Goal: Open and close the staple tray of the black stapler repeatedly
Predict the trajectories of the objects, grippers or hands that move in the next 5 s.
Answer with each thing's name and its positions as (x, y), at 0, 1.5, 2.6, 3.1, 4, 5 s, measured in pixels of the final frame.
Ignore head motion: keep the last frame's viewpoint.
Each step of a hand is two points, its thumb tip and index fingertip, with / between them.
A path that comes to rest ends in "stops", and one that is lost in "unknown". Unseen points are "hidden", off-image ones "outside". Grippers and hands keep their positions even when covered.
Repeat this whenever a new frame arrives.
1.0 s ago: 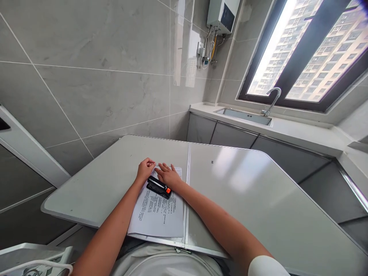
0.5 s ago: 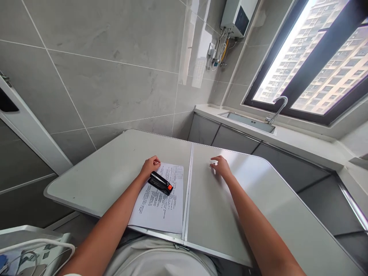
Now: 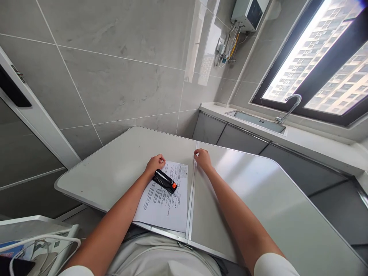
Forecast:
black stapler with orange button: (165, 181) (165, 181) (165, 181) (165, 181) (165, 181) (191, 179)
printed paper sheets: (164, 196) (164, 196) (165, 194) (165, 194) (192, 198) (194, 196)
small strip of staples: (195, 155) (178, 151) stops
left hand: (164, 164)/(165, 163) (165, 161)/(168, 159) (167, 158)/(167, 160) (167, 159)/(168, 158) (183, 187)/(184, 177) (184, 185)/(180, 179)
right hand: (197, 156)/(194, 154) (240, 177)/(238, 176) (206, 172)/(204, 169) (190, 188)/(185, 189) (209, 186)/(208, 187) (199, 183)/(196, 173)

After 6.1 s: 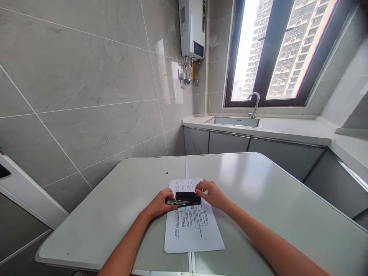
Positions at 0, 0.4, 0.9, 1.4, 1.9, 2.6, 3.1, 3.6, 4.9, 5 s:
left hand: (178, 208)/(173, 203) (177, 211)/(175, 201) (168, 183)/(179, 192) (170, 190)/(174, 189) (165, 183)/(170, 191) (183, 209)/(176, 216) (170, 186)/(173, 191) (166, 178)/(170, 174) (168, 193)/(168, 192) (167, 192)/(169, 190)
right hand: (196, 191)/(197, 197) (189, 204)/(187, 198) (190, 205)/(179, 205) (195, 197)/(185, 195) (190, 207)/(188, 200) (184, 212)/(183, 215) (205, 180)/(203, 181) (217, 178)/(213, 178) (191, 198)/(187, 197) (189, 205)/(185, 199)

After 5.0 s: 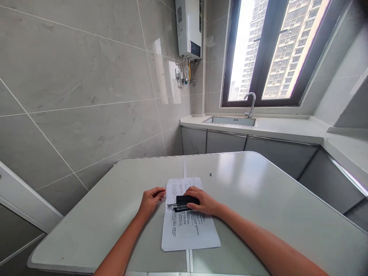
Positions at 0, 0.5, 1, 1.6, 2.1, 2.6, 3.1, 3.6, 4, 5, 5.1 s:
left hand: (165, 192)/(167, 191) (165, 191)/(167, 193) (168, 196)/(169, 199) (170, 201)/(172, 198) (174, 205)/(175, 204) (175, 209)/(176, 206) (175, 207)/(177, 207) (174, 206)/(176, 206) (175, 208)/(175, 206) (170, 212)/(172, 209) (168, 208)/(170, 209)

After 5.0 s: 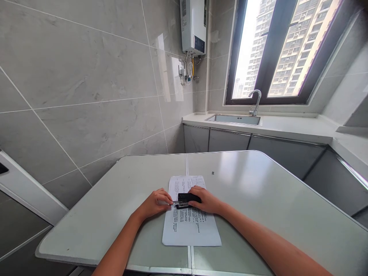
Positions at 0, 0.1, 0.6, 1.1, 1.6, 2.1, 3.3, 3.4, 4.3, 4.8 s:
black stapler with orange button: (189, 200) (189, 200) (185, 203) (191, 196) (217, 180) (210, 188) (207, 188) (206, 187) stops
left hand: (172, 209)/(174, 206) (170, 205)/(172, 206) (174, 202)/(173, 203) (177, 202)/(179, 197) (177, 205)/(179, 200) stops
right hand: (189, 203)/(190, 200) (189, 203)/(189, 200) (184, 207)/(185, 203) (190, 201)/(193, 195) (216, 184)/(219, 182) (206, 192)/(203, 186) (201, 188)/(198, 187) (201, 188)/(199, 187) (202, 189)/(198, 187) (202, 192)/(201, 193)

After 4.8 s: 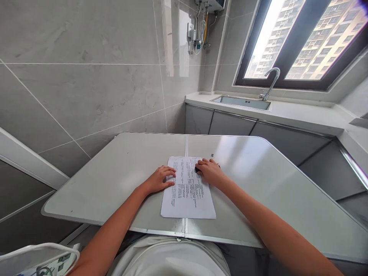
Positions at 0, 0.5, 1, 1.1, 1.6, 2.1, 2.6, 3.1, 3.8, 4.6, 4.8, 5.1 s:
black stapler with orange button: (201, 169) (215, 162) (181, 176) (183, 174) (215, 178) stops
printed paper sheets: (187, 187) (187, 187) (187, 187) (187, 187) (217, 193) (217, 193) (217, 193) (217, 193) (217, 193) (215, 197) (212, 200) (204, 203)
left hand: (175, 184)/(176, 179) (174, 184)/(175, 179) (167, 169)/(170, 171) (166, 168)/(168, 170) (168, 170)/(169, 173) (150, 162)/(152, 167) stops
right hand: (199, 172)/(199, 173) (220, 167)/(220, 166) (185, 178)/(188, 178) (185, 180)/(189, 179) (213, 185)/(215, 181) (228, 157)/(232, 162) (227, 158)/(230, 162) (227, 158)/(230, 162) (227, 159)/(230, 163) (201, 170)/(193, 167) (196, 173)/(189, 170) (189, 176)/(182, 172)

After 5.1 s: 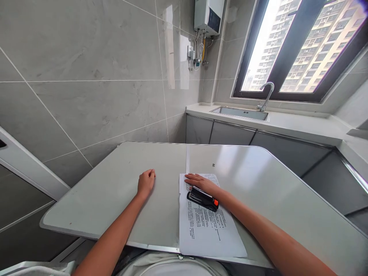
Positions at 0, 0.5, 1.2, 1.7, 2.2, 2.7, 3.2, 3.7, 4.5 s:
printed paper sheets: (207, 215) (169, 210) (156, 206) stops
small strip of staples: (213, 165) (213, 165) (213, 165) (196, 160) (165, 158) stops
left hand: (154, 170)/(154, 179) (148, 167)/(146, 174) (150, 169)/(147, 176) (150, 168)/(148, 176) (150, 169)/(148, 177) stops
right hand: (191, 186)/(184, 182) (163, 183)/(159, 180) (208, 164)/(207, 160) (197, 162)/(195, 160) (164, 158)/(165, 155) (231, 165)/(232, 169) (247, 172)/(250, 176) stops

